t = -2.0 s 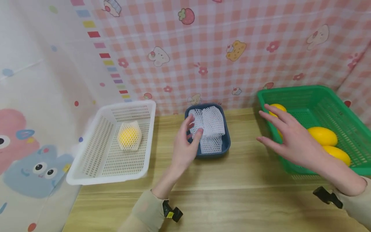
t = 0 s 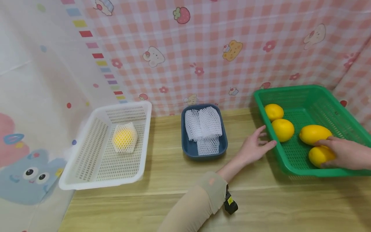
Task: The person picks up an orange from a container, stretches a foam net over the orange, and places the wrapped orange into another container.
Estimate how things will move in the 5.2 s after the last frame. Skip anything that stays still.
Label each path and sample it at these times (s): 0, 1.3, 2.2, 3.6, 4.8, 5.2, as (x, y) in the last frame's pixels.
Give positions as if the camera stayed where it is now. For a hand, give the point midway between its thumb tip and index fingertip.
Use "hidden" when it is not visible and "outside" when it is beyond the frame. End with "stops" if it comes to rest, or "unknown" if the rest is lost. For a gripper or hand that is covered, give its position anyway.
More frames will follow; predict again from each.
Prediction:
orange: (322, 156) (320, 155) (310, 148) (251, 169) (205, 180) (204, 180)
left hand: (266, 133) (269, 134) (268, 134) (239, 130) (181, 131) (179, 132)
right hand: (313, 155) (309, 155) (295, 149) (242, 166) (199, 180) (195, 181)

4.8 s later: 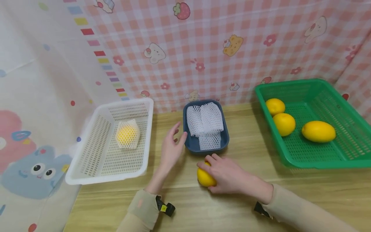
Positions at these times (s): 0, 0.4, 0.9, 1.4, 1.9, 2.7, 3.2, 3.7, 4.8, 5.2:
orange: (208, 175) (205, 175) (216, 179) stops
white foam net sleeve: (212, 117) (212, 117) (212, 117) (212, 117) (212, 117) (210, 117) (214, 110) (209, 120) (210, 147) (217, 159)
left hand: (183, 127) (181, 128) (183, 128) (183, 129) (184, 129) (184, 130) (182, 130) (184, 131) (194, 139) (203, 146)
right hand: (201, 174) (197, 176) (202, 143) (209, 127) (209, 126) (210, 121) (218, 107) (222, 112) (218, 141) (215, 146)

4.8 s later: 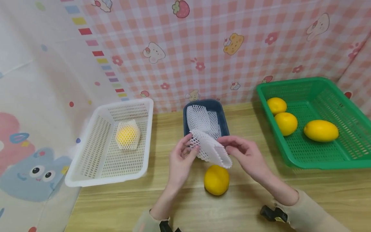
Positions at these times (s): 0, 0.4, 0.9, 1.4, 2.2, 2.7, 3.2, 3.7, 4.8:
white foam net sleeve: (210, 148) (218, 160) (209, 170) (208, 170) (214, 158) (210, 162) (218, 169) (219, 176) (218, 178)
left hand: (195, 140) (203, 146) (206, 150) (205, 155) (202, 154) (205, 159) (205, 161) (204, 169) (202, 168)
right hand: (219, 142) (216, 146) (211, 149) (215, 155) (219, 148) (221, 147) (221, 153) (222, 162) (223, 163)

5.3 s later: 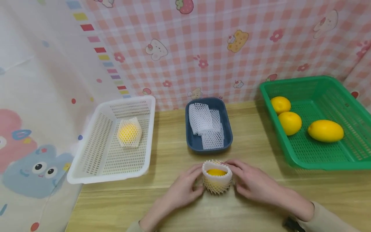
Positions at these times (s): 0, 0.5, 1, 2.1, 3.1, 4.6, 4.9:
orange: (217, 179) (215, 177) (214, 175) (213, 151) (213, 147) (215, 142) (206, 145)
white foam net sleeve: (217, 177) (214, 172) (213, 167) (214, 131) (211, 125) (209, 128) (203, 131)
left hand: (205, 174) (205, 172) (207, 173) (200, 145) (195, 139) (194, 145) (193, 139)
right hand: (226, 172) (221, 169) (219, 168) (216, 150) (214, 145) (218, 141) (212, 147)

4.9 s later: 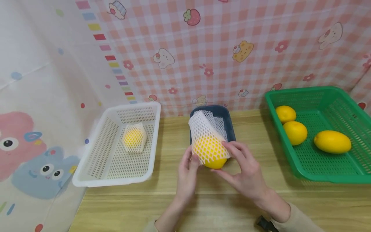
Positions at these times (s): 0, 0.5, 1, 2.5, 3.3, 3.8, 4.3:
orange: (210, 151) (209, 150) (211, 146) (226, 144) (215, 151) (202, 148) (190, 146)
white foam net sleeve: (207, 137) (207, 136) (209, 138) (225, 141) (214, 151) (202, 148) (190, 145)
left hand: (197, 145) (198, 143) (202, 145) (211, 159) (205, 146) (191, 143) (187, 144)
right hand: (216, 154) (217, 153) (218, 160) (226, 146) (217, 154) (208, 155) (196, 150)

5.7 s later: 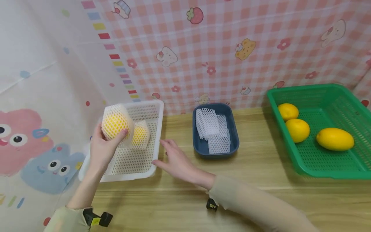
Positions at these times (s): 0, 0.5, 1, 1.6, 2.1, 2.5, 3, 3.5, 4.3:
orange: (116, 126) (107, 114) (114, 113) (122, 121) (124, 129) (123, 131) stops
white foam net sleeve: (117, 124) (108, 112) (115, 111) (122, 119) (124, 128) (124, 130) (122, 133) stops
left hand: (120, 124) (111, 114) (117, 114) (124, 124) (128, 127) (126, 125) (122, 108) (120, 111) (192, 134)
right hand: (157, 148) (155, 152) (155, 152) (154, 152) (155, 152) (155, 152) (156, 149) (170, 142) (253, 123)

